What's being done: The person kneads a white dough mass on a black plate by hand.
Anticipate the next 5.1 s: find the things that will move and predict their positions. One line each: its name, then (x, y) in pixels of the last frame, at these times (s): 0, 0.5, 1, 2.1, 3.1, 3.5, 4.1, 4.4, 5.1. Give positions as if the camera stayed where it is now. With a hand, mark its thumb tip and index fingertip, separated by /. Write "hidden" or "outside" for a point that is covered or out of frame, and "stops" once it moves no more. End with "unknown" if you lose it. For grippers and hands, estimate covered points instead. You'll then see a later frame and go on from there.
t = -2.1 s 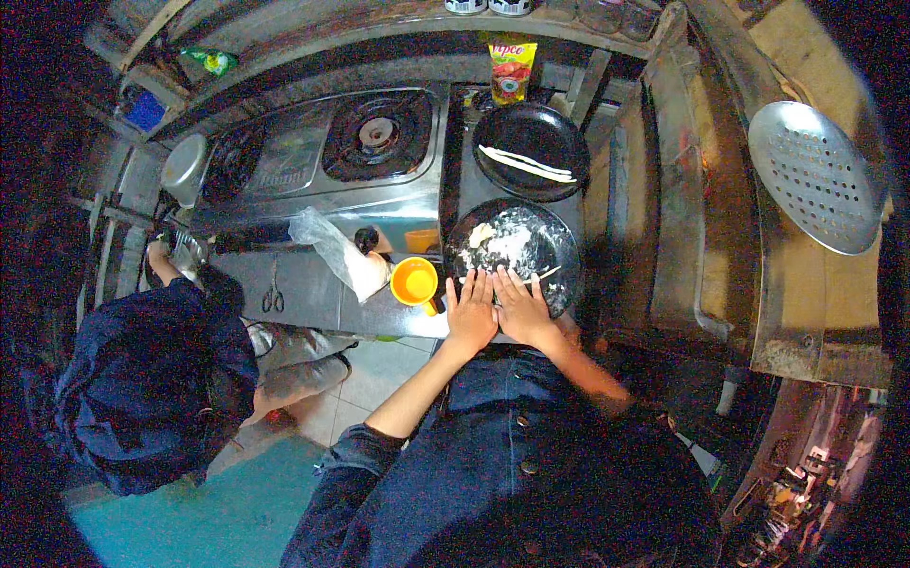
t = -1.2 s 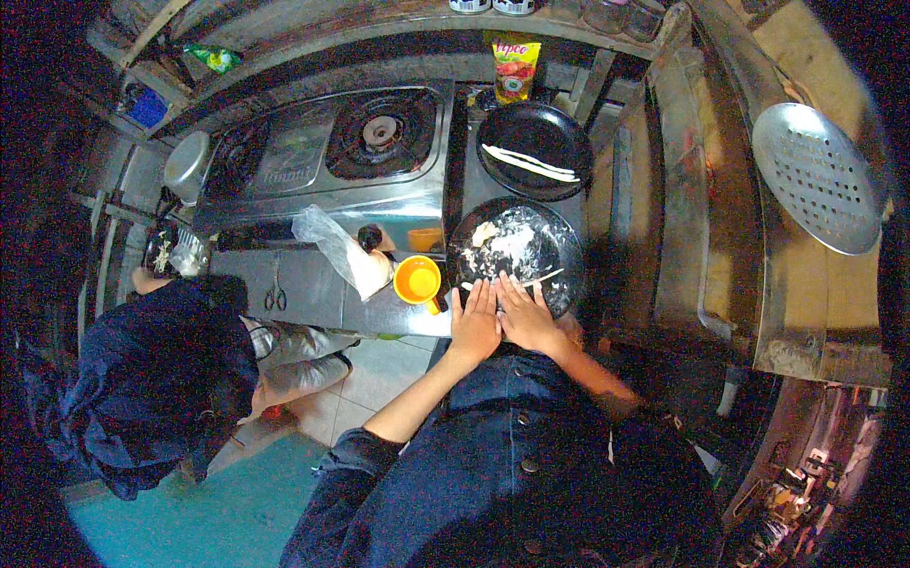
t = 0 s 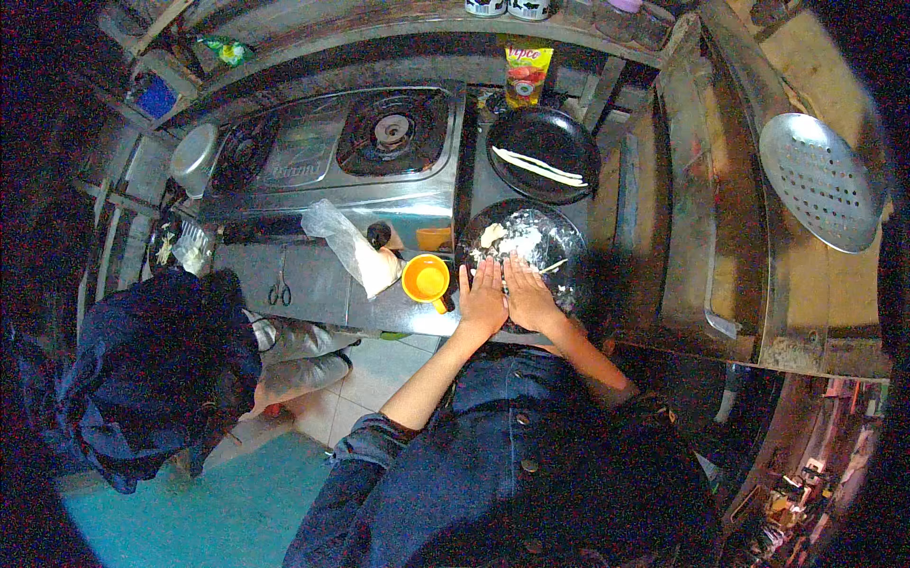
thin white dough strand: (518, 274) (517, 283) (519, 289) (517, 287) (515, 297) (517, 292) (521, 266) stops
left hand: (501, 295)/(496, 264) (500, 307)/(493, 274) (503, 318)/(497, 282) (514, 311)/(506, 279) (482, 308)/(482, 284) (483, 290)/(482, 285) (495, 287)/(496, 262) (496, 295)/(498, 266) (500, 286)/(497, 254)
right hand: (505, 296)/(510, 261) (505, 308)/(512, 271) (531, 304)/(544, 267) (521, 307)/(523, 273) (507, 328)/(505, 296) (552, 285)/(549, 281) (534, 281)/(532, 256) (506, 301)/(508, 267) (506, 289)/(508, 258)

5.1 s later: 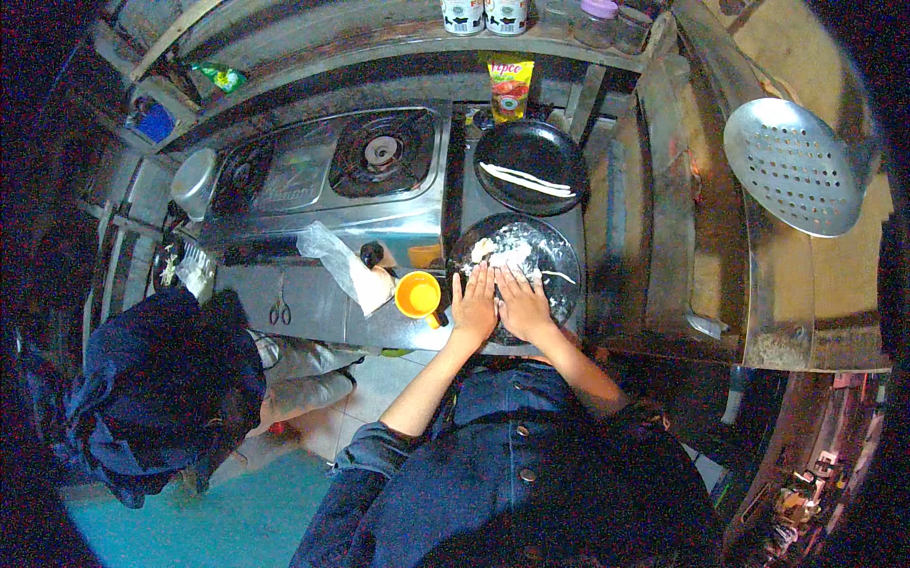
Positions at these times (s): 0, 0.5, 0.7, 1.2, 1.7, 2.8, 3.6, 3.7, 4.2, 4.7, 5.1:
left hand: (494, 300)/(489, 268) (493, 300)/(490, 269) (493, 322)/(488, 291) (494, 325)/(489, 294) (497, 323)/(492, 292) (495, 328)/(491, 296) (495, 313)/(490, 281) (497, 326)/(492, 294) (495, 317)/(491, 285) (496, 313)/(493, 281) (494, 306)/(489, 275)
right hand: (500, 302)/(500, 271) (501, 300)/(499, 268) (505, 319)/(500, 287) (507, 325)/(500, 292) (506, 324)/(500, 289) (506, 328)/(499, 293) (503, 314)/(499, 279) (506, 327)/(501, 292) (502, 319)/(498, 284) (503, 317)/(501, 282) (502, 310)/(499, 274)

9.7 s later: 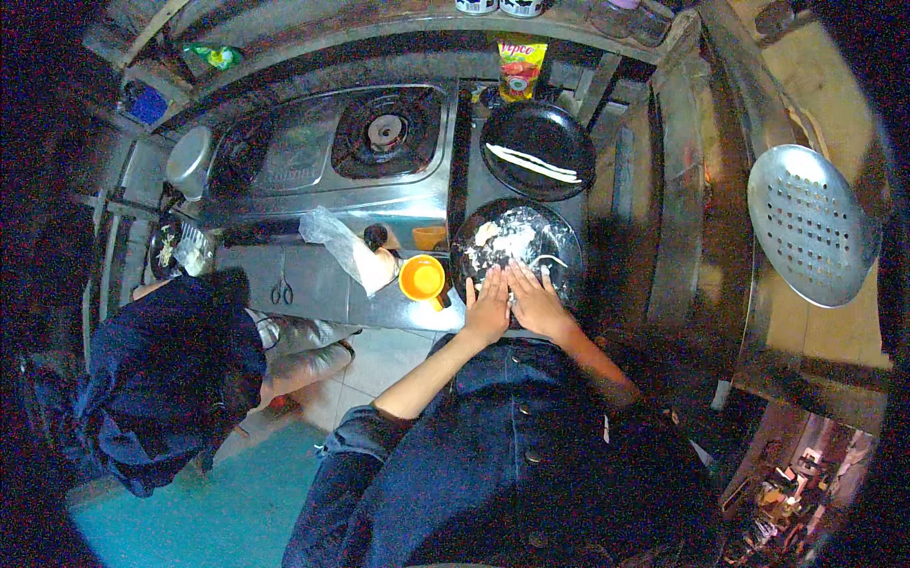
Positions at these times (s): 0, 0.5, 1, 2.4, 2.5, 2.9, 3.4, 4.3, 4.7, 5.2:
left hand: (507, 304)/(503, 273) (498, 288)/(497, 270) (505, 273)/(507, 257) (508, 267)/(513, 252) (499, 276)/(500, 256) (484, 285)/(478, 269) (495, 280)/(498, 256) (501, 304)/(500, 269) stops
right hand: (517, 304)/(512, 270) (547, 273)/(549, 253) (545, 267)/(545, 259) (538, 269)/(539, 261) (536, 273)/(537, 257) (539, 266)/(538, 263) (511, 281)/(511, 257) (508, 301)/(508, 266) stops

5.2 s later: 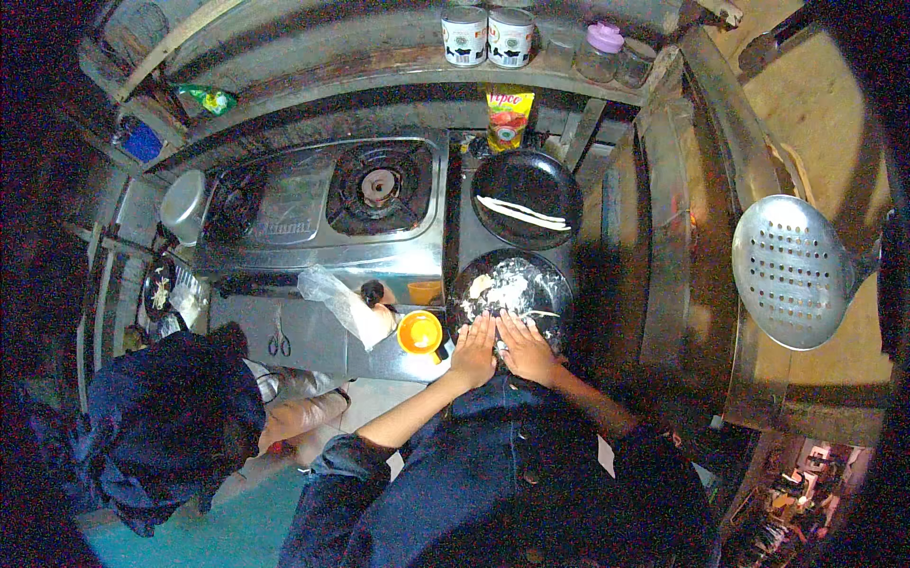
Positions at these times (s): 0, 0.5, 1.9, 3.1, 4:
left hand: (494, 353)/(491, 318) (493, 353)/(490, 318) (523, 316)/(524, 310) (519, 307)/(518, 296) (525, 311)/(525, 295)
right hand: (503, 351)/(501, 317) (499, 350)/(502, 315) (534, 314)/(533, 309) (545, 313)/(544, 303) (533, 317)/(531, 309)

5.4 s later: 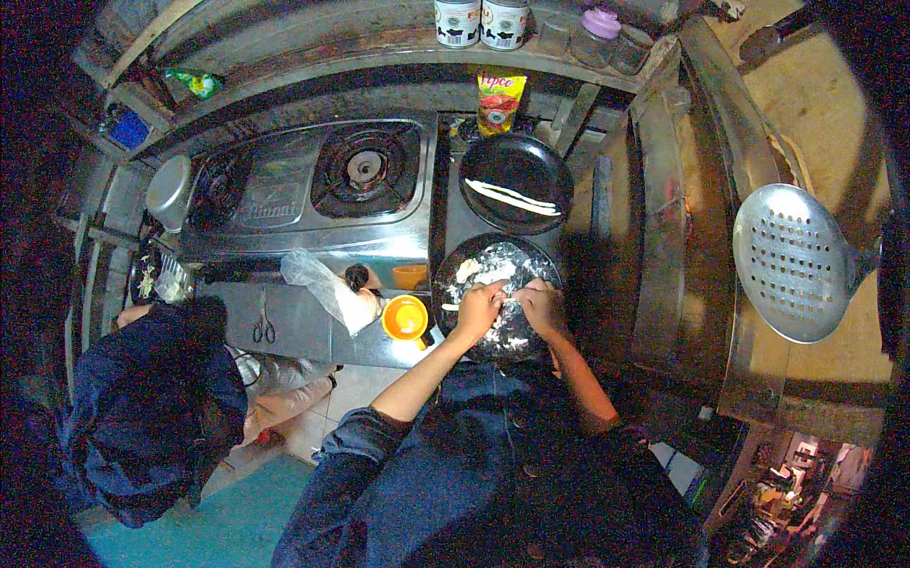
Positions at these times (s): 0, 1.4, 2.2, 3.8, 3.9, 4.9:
left hand: (501, 298)/(503, 282) (518, 318)/(517, 291) (526, 320)/(520, 288) (491, 336)/(484, 301) (491, 338)/(484, 303) (474, 314)/(471, 309)
right hand: (522, 298)/(520, 295) (527, 302)/(525, 297) (537, 306)/(536, 285) (510, 327)/(515, 294) (510, 329)/(516, 296) (540, 290)/(543, 289)

